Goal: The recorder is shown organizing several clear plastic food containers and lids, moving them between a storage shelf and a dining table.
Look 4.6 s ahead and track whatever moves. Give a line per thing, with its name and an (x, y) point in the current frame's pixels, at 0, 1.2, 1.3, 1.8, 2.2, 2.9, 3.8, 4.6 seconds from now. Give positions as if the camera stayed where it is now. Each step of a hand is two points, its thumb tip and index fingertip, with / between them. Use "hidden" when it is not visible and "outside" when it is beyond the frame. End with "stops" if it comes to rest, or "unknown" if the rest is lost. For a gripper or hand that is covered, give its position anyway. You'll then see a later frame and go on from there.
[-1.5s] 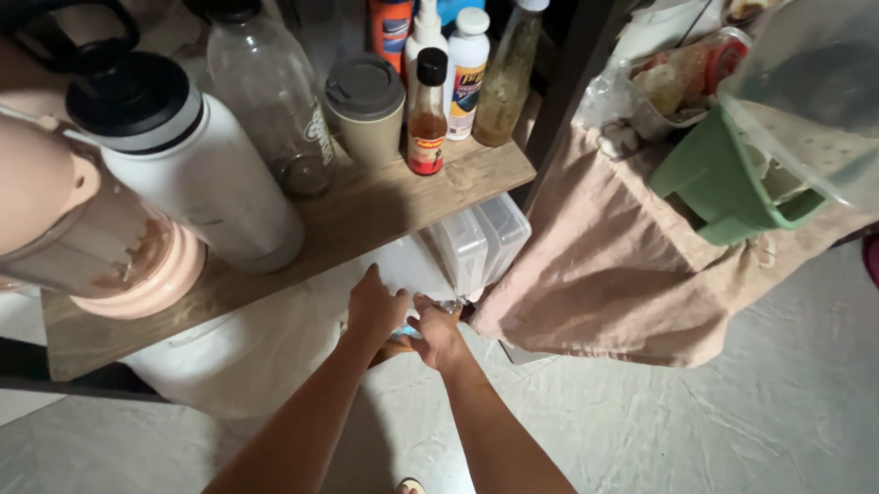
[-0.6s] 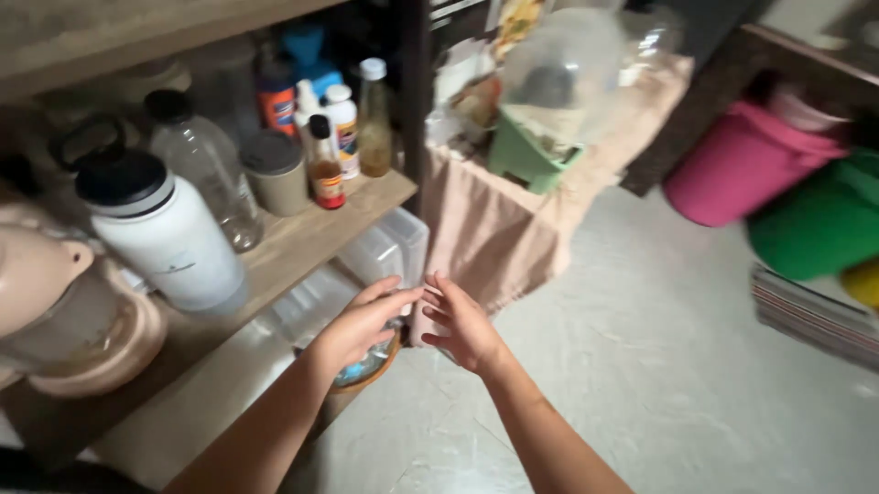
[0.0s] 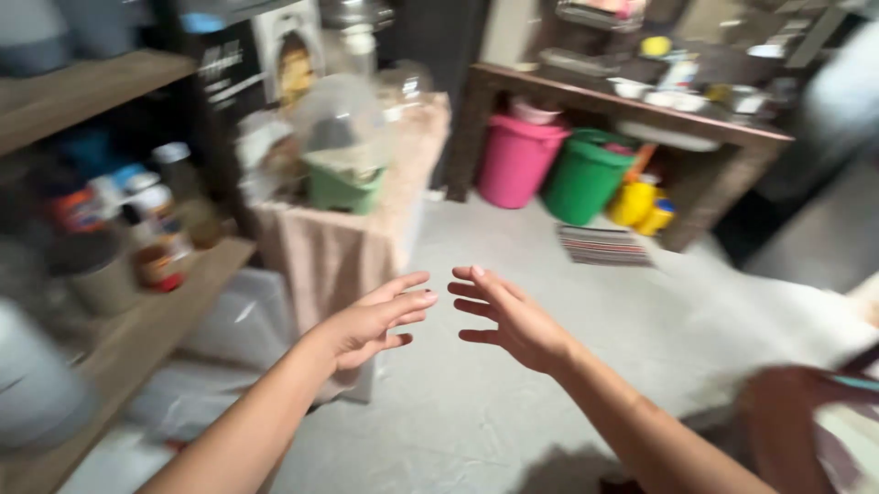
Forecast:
left hand: (428, 298)/(427, 278) outside outside outside outside outside outside (861, 262)/(796, 252)
right hand: (481, 271)/(455, 273) outside outside outside outside outside outside outside

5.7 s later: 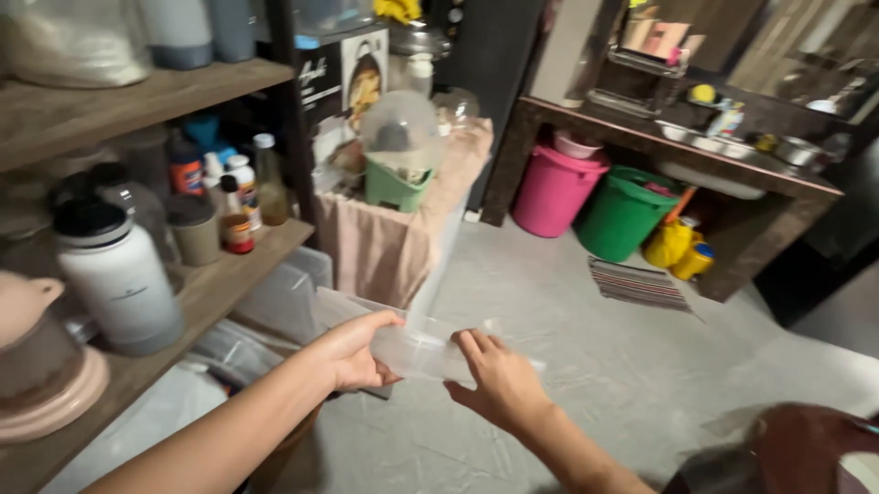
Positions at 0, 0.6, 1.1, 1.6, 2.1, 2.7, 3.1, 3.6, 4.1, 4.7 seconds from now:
clear flat lidded plastic container: (419, 350) (326, 343) (312, 348) (317, 348) (319, 358) (321, 355) (319, 356) (292, 364) (253, 362) (234, 343)
clear flat lidded plastic container: (236, 350) (236, 350) (236, 350) (236, 350) (236, 350) (224, 372) (223, 387) (219, 393) (205, 400) (198, 396)
left hand: (400, 319)/(403, 329) (348, 341)/(343, 348) (345, 359)/(299, 370) (349, 366)/(311, 375) (365, 369)/(305, 380) (249, 367)/(229, 388) (228, 371)/(231, 394) (252, 382)/(233, 406) (272, 371)/(231, 391) (267, 363)/(219, 364)
right hand: (451, 388)/(458, 343) (375, 393)/(382, 357) (365, 398)/(370, 366) (369, 404)/(371, 370) (374, 416)/(384, 380) (377, 407)/(390, 376) (370, 412)/(386, 382) (343, 417)/(355, 387) (289, 412)/(300, 387) (273, 368)/(281, 370)

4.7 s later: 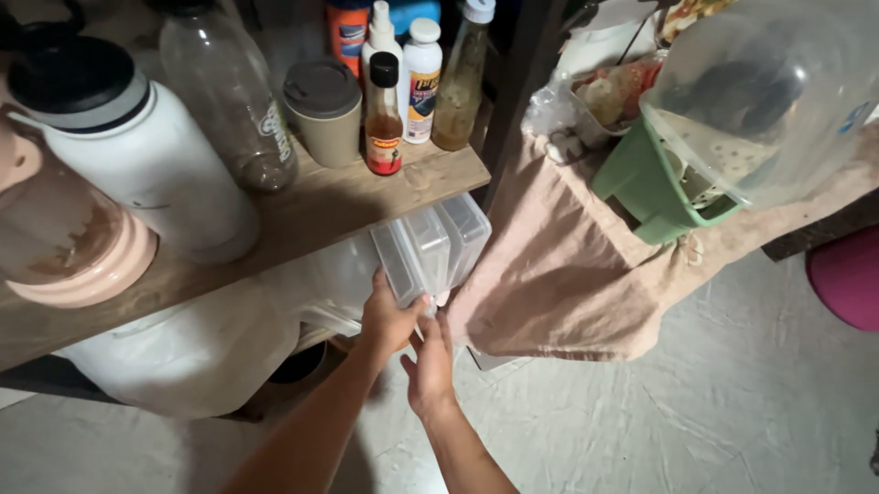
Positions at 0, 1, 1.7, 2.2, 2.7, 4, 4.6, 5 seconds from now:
clear flat lidded plastic container: (400, 261) (420, 236) (511, 238) hidden hidden hidden hidden hidden
left hand: (426, 299)/(378, 263) (440, 257)/(431, 248) (757, 291)/(695, 278) outside unknown
right hand: (428, 317)/(438, 311) (477, 254)/(452, 260) (787, 305)/(719, 286) outside unknown

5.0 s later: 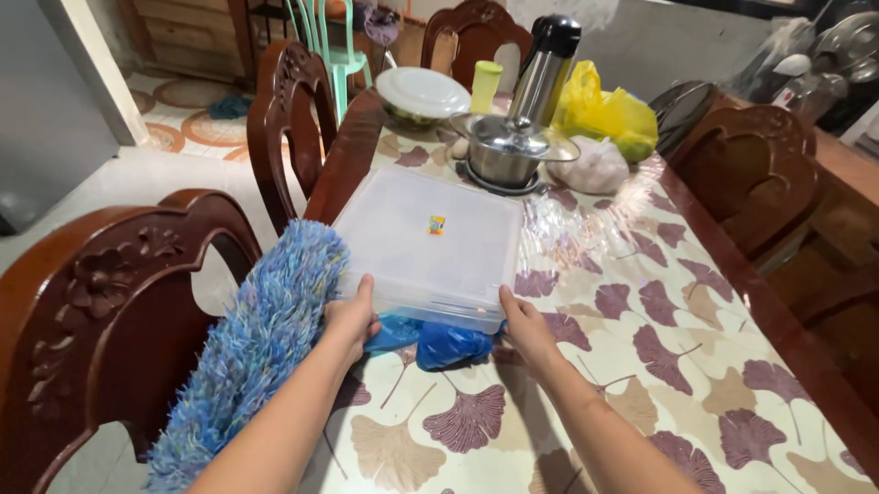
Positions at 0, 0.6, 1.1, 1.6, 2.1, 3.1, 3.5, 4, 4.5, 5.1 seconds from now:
clear flat lidded plastic container: (431, 240) (457, 249) (510, 263) (545, 295) (537, 317) outside outside hidden hidden hidden
left hand: (370, 276)/(369, 303) (398, 282)/(399, 288) (398, 279)/(406, 298) (440, 286)/(421, 283) (427, 341)/(382, 302) outside unknown
right hand: (505, 289)/(503, 301) (536, 291)/(533, 297) (592, 308)/(604, 301) (674, 357)/(664, 338) (716, 385)/(683, 374) outside outside unknown

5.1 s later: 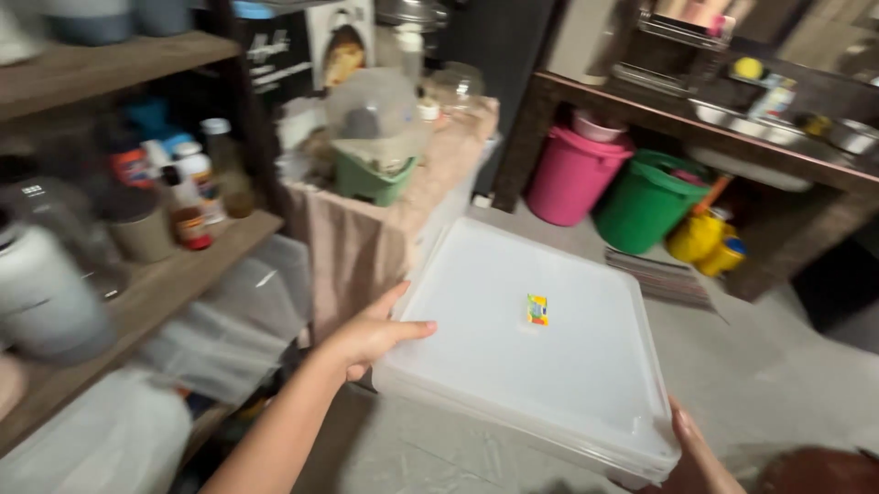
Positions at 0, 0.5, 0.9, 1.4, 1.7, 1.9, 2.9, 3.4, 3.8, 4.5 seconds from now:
clear flat lidded plastic container: (533, 343) (383, 378) (345, 405) (376, 423) (361, 436) (355, 448) (236, 386) (207, 382) (206, 375) (171, 362)
clear flat lidded plastic container: (217, 350) (217, 350) (217, 350) (217, 350) (222, 337) (234, 326) (202, 319) stops
clear flat lidded plastic container: (192, 370) (192, 370) (192, 370) (183, 364) (197, 360) (212, 350) (185, 333) stops
left hand: (431, 327)/(411, 288) (265, 379)/(271, 346) (233, 399)/(251, 376) (167, 367)/(151, 384) (178, 365)/(172, 365) (193, 356)/(182, 356) (148, 327)/(146, 325) (141, 335)/(146, 336) (155, 337)/(141, 331) (151, 341)/(139, 339)
right hand: (681, 403)/(646, 385) (489, 415)/(500, 372) (438, 434)/(434, 420) (457, 420)/(448, 414) (439, 452)/(432, 444) (430, 447)/(425, 438) (270, 432)/(300, 399) (231, 428)/(260, 403) (227, 415)/(257, 390) (175, 397)/(212, 363)

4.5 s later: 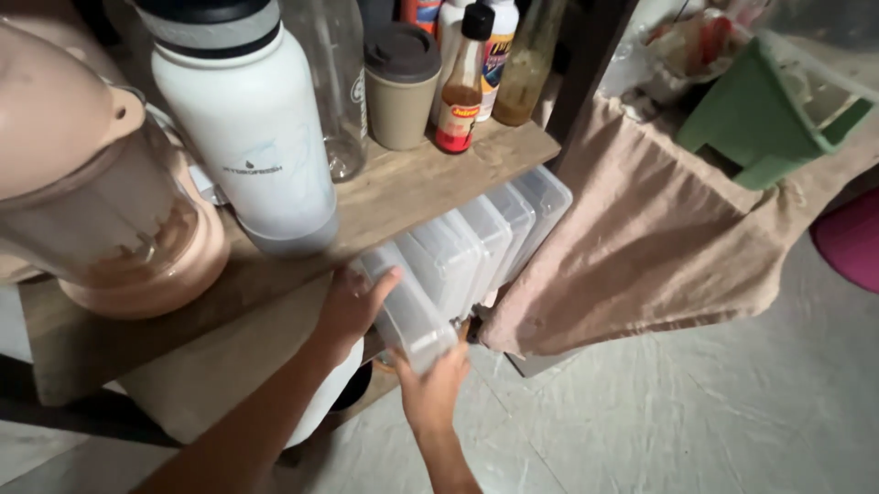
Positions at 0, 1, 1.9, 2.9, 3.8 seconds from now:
clear flat lidded plastic container: (401, 305) (385, 281) (406, 287) (398, 297) (507, 386)
left hand: (395, 274)/(378, 257) (407, 281)/(367, 251) (417, 281)/(360, 268) (407, 300)/(397, 300) (458, 221)/(310, 156)
right hand: (391, 352)/(443, 327) (402, 318)/(437, 292) (514, 266)/(523, 250) (517, 276)/(511, 262) (808, 157)/(683, 173)

